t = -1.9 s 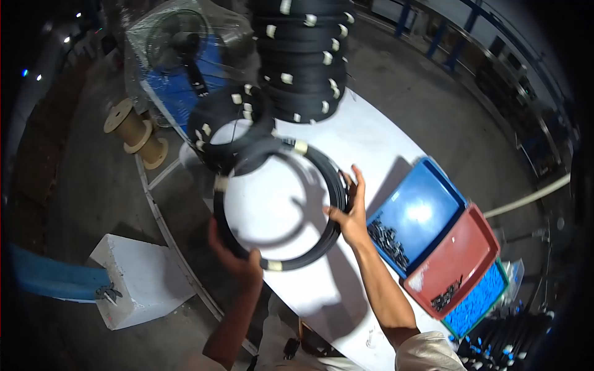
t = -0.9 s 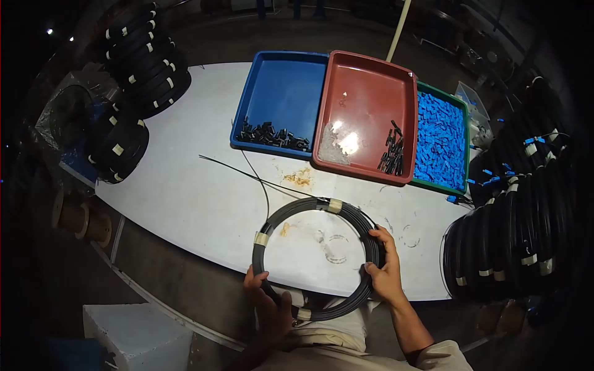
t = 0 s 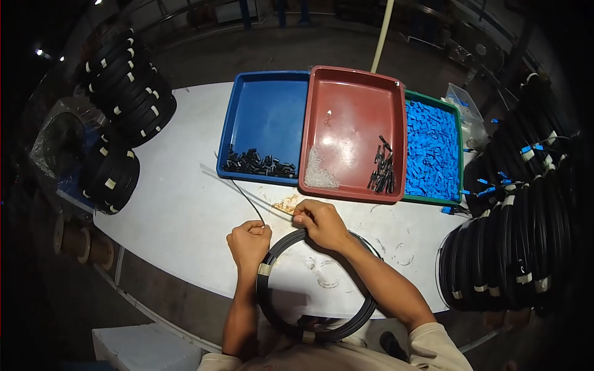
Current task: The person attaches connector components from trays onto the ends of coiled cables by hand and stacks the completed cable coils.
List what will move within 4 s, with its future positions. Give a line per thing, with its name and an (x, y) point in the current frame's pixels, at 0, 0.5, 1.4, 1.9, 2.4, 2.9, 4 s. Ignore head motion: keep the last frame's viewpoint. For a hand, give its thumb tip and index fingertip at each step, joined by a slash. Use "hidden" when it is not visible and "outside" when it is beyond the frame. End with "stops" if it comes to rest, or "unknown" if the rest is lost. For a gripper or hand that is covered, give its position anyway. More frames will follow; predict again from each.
coiled black cable: (317, 284) (312, 285) (310, 280) (307, 284) (304, 277) (307, 278) (322, 282)
left hand: (265, 226)/(260, 225) (241, 237)/(242, 238) (290, 238)/(290, 224) (298, 243)/(317, 225) (331, 252)/(343, 230) (269, 257)/(278, 230) (277, 266)/(289, 233)
right hand: (297, 219)/(296, 213) (304, 211)/(301, 211) (295, 209)/(289, 204) (230, 153)/(222, 149) (315, 178)/(313, 177) (304, 173)/(302, 172) (324, 177)/(323, 181)

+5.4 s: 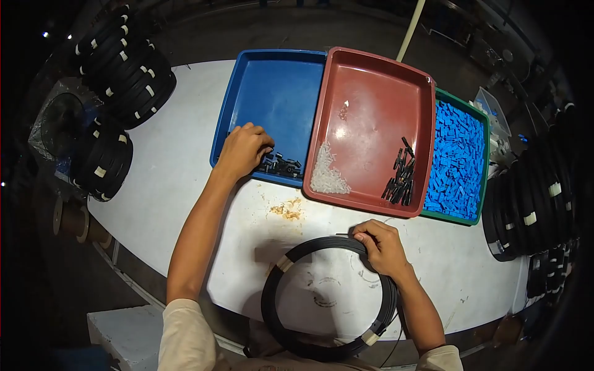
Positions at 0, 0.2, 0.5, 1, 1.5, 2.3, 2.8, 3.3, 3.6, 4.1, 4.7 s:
coiled black cable: (329, 298) (329, 298) (331, 300) (338, 301) (337, 300) (339, 301) (339, 302) (339, 301) (340, 302) (343, 304) (346, 305)
small black connector boot: hidden hidden (279, 153) (329, 194) (344, 213) (349, 222) (350, 226) (358, 234) (360, 233) (360, 245) hidden
left hand: (268, 148)/(271, 143) (266, 144)/(267, 141) (278, 158)/(274, 153) (326, 198)/(325, 192) (339, 216)/(340, 209) (345, 224)/(345, 217) (347, 228)/(347, 221) (350, 238)/(355, 229) (348, 233)/(351, 228) (351, 245)/(355, 240) (356, 226)/(362, 216)
right hand: (357, 235)/(356, 234) (358, 234)/(355, 234) (356, 236)/(355, 235) (360, 240)/(357, 234) (375, 224)/(377, 225) (374, 231)/(376, 230) (373, 234)/(375, 232) (370, 237)/(373, 235) (373, 239)/(376, 234) (362, 250)/(364, 242) (365, 253)/(364, 248)

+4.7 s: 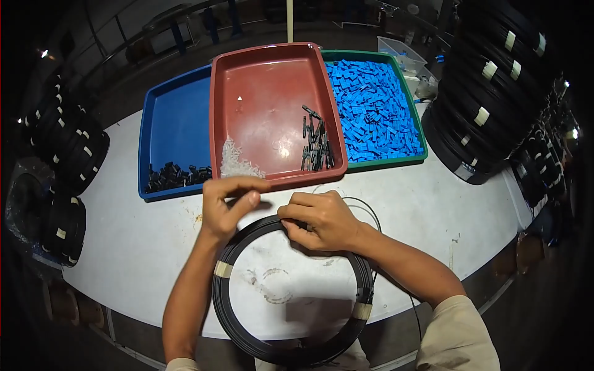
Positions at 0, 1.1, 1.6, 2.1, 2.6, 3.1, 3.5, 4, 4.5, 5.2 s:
coiled black cable: (293, 289) (290, 265) (290, 288) (288, 287) (286, 286) (287, 287) (283, 292) stops
black connector body: hidden (300, 135) (263, 187) (265, 196) (265, 202) (263, 206) (266, 205) (270, 207) (269, 212) (268, 213)
left hand: (260, 194)/(266, 184) (292, 143)/(298, 133) (264, 196)/(273, 178) (270, 206)/(272, 188) (270, 207)/(265, 189) (269, 211)/(265, 196) (268, 210)/(267, 197) (268, 214)/(271, 202) (275, 218)/(274, 205) (274, 217)/(273, 207)
right hand: (289, 223)/(284, 217) (293, 222)/(286, 213) (290, 221)/(285, 215) (288, 216)/(284, 212) (293, 206)/(291, 200) (291, 207)/(290, 201) (294, 208)/(291, 203) (289, 211)/(286, 204) (287, 215)/(289, 210) (288, 214)/(287, 205)

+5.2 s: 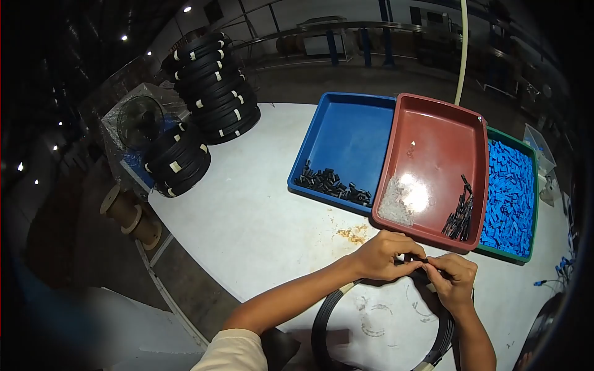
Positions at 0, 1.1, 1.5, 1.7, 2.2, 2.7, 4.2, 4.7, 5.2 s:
black connector body: (413, 259) (413, 261) (413, 261) (414, 257) (416, 259) (419, 257) (424, 258) stops

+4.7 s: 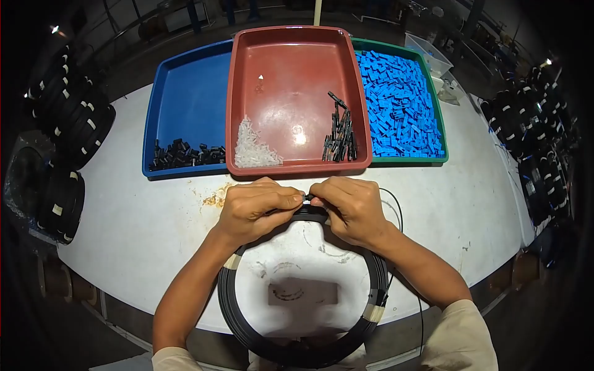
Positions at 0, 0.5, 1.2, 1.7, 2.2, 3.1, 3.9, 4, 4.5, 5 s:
coiled black cable: (303, 288) (302, 289) (302, 291) (302, 291) (301, 291) (302, 289) (302, 290) (303, 290) (324, 289) (329, 287)
black connector body: (303, 198) (302, 196) (305, 198) (305, 199) (305, 201) (306, 198) (296, 197) (292, 195) (311, 186) (303, 199)
left hand: (294, 208)/(296, 200) (294, 209)/(296, 200) (295, 208)/(299, 202) (296, 209)/(300, 201) (298, 212)/(301, 206) (297, 208)/(300, 201) (295, 209)/(296, 182) (294, 222)/(293, 170) (298, 227)/(287, 160) (299, 205)/(296, 191)
right hand: (316, 202)/(317, 193) (312, 201)/(316, 192) (315, 201)/(318, 194) (316, 201)/(316, 195) (314, 203)/(316, 196) (316, 199)/(316, 193) (312, 198)/(311, 189) (314, 198)/(312, 188) (337, 189)/(323, 175) (331, 208)/(313, 196)

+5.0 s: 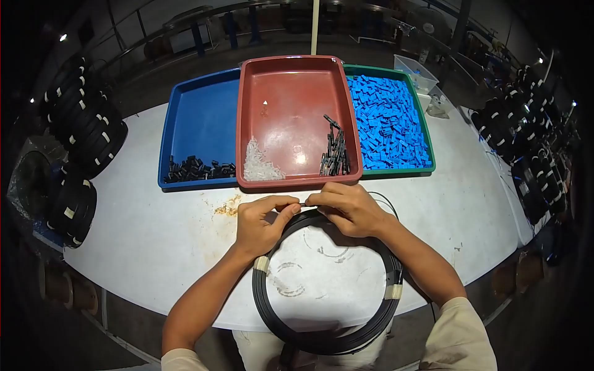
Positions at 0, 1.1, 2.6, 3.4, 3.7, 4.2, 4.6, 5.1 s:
coiled black cable: (327, 281) (327, 279) (323, 259) (325, 270) (328, 280) stops
black connector body: (303, 204) (308, 207) (306, 209) (306, 207) (308, 211) (325, 195) (331, 200) (329, 205)
small clear dust cap: hidden hidden hidden hidden (293, 165) (309, 189) (320, 202) (320, 206)
left hand: (299, 209)/(296, 198) (266, 163)/(268, 154) (274, 170)/(275, 165) (261, 163)/(262, 160) (287, 170)/(294, 164) (303, 192)/(302, 183) (312, 205)/(314, 198) (315, 209)/(317, 201)
right hand: (326, 212)/(310, 202) (324, 213)/(315, 205) (323, 216)/(314, 206) (323, 212)/(314, 205) (325, 214)/(317, 208) (336, 202)/(332, 194) (343, 206)/(339, 198) (345, 211)/(338, 202)

